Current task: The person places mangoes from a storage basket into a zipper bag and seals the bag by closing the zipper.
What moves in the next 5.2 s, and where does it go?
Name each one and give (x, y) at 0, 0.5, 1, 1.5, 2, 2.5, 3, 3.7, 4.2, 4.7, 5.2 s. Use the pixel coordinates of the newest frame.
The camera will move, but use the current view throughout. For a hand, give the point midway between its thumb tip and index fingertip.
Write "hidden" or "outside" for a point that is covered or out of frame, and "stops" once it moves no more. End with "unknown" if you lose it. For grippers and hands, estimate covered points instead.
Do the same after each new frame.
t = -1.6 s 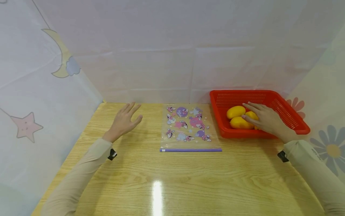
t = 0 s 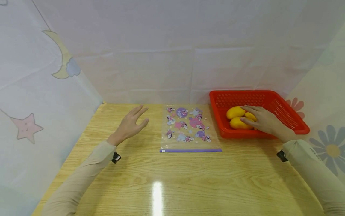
right hand: (246, 114) (244, 116) (244, 118) (243, 119) (244, 120) (245, 121) stops

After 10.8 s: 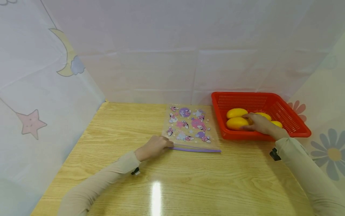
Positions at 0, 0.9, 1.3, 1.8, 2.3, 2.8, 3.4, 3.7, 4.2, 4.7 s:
left hand: (175, 148) (176, 144) (176, 141) (176, 139) (176, 138) (176, 139) stops

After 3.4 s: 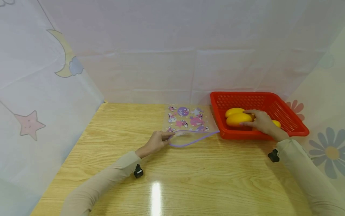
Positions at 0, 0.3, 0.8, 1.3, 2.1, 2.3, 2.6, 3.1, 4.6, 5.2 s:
yellow mango: (240, 119) (240, 120) (240, 120) (240, 118) (242, 115) (242, 114) (241, 114) (237, 115) (221, 127) (213, 132)
right hand: (247, 118) (247, 118) (247, 118) (248, 117) (251, 115) (252, 114) (251, 114) (248, 115) (232, 129) (222, 134)

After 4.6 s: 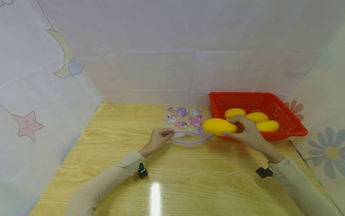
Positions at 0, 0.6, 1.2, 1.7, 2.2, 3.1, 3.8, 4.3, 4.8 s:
yellow mango: (219, 127) (212, 132) (207, 135) (204, 138) (199, 141) (195, 141) (194, 143) stops
right hand: (230, 130) (221, 134) (216, 138) (212, 141) (207, 144) (202, 145) (200, 147) stops

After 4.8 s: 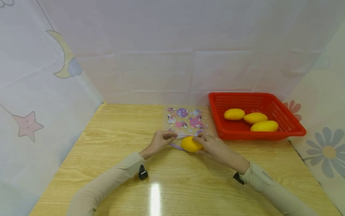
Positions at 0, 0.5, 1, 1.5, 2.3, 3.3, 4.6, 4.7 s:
yellow mango: (192, 144) (190, 144) (187, 145) (186, 143) (185, 140) (186, 138) stops
right hand: (198, 147) (200, 149) (195, 151) (195, 146) (195, 142) (198, 145) (221, 129) (221, 128)

